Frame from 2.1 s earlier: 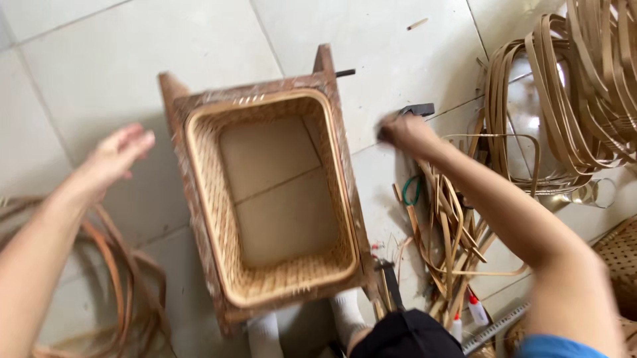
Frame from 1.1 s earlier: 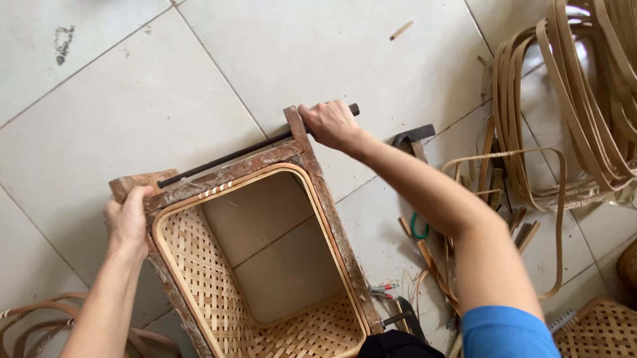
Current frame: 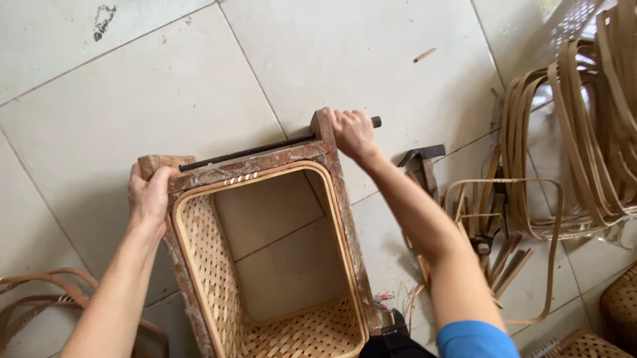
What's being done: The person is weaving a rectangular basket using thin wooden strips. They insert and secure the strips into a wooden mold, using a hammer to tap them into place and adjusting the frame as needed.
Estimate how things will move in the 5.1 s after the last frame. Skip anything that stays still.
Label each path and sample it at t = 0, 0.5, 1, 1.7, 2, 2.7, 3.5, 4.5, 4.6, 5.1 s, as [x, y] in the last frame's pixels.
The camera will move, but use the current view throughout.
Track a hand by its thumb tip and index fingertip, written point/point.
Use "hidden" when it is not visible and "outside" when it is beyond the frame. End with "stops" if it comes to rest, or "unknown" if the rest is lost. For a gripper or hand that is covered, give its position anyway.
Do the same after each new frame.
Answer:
dark metal socket wrench: [355, 124] [353, 118] [355, 118] [365, 107] [367, 106] [365, 116] [363, 114] [363, 122] [363, 120] [387, 117]
left hand: [174, 173]/[163, 168] [168, 168]/[157, 162] [167, 165]/[156, 161] [161, 164]/[153, 151] [167, 162]/[153, 155] [164, 162]/[147, 152] [164, 166]/[147, 160] [168, 164]/[145, 159] [168, 165]/[145, 159] [162, 167]/[150, 164]
right hand: [337, 115]/[329, 104] [333, 116]/[330, 110] [329, 116]/[329, 111] [347, 121]/[336, 96] [346, 103]/[339, 92] [347, 101]/[342, 89] [343, 110]/[335, 103] [346, 109]/[338, 98] [346, 109]/[337, 98] [367, 109]/[348, 101]

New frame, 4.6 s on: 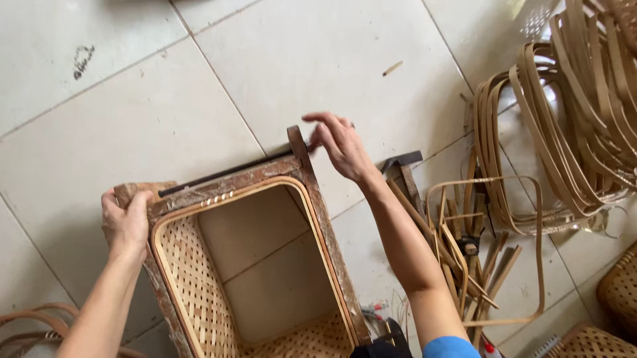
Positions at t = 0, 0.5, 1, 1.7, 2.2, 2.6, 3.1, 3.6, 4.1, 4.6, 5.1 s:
dark metal socket wrench: [330, 136] [354, 132] [204, 163] [222, 164] [330, 182] [395, 315] [392, 321] [389, 306] [373, 311] [398, 321] [389, 322]
left hand: [148, 197]/[125, 195] [142, 200]/[130, 199] [133, 195]/[127, 187] [132, 193]/[131, 194] [116, 268]/[101, 243] outside outside outside outside outside outside
right hand: [313, 128]/[305, 118] [335, 125]/[316, 120] [200, 164]/[186, 160] [217, 167]/[200, 158] [329, 201]/[325, 173] [400, 326]/[390, 308] [393, 339]/[386, 320] [371, 316]/[372, 315] [373, 333]/[372, 322] outside/[381, 347] [386, 327]/[379, 312]

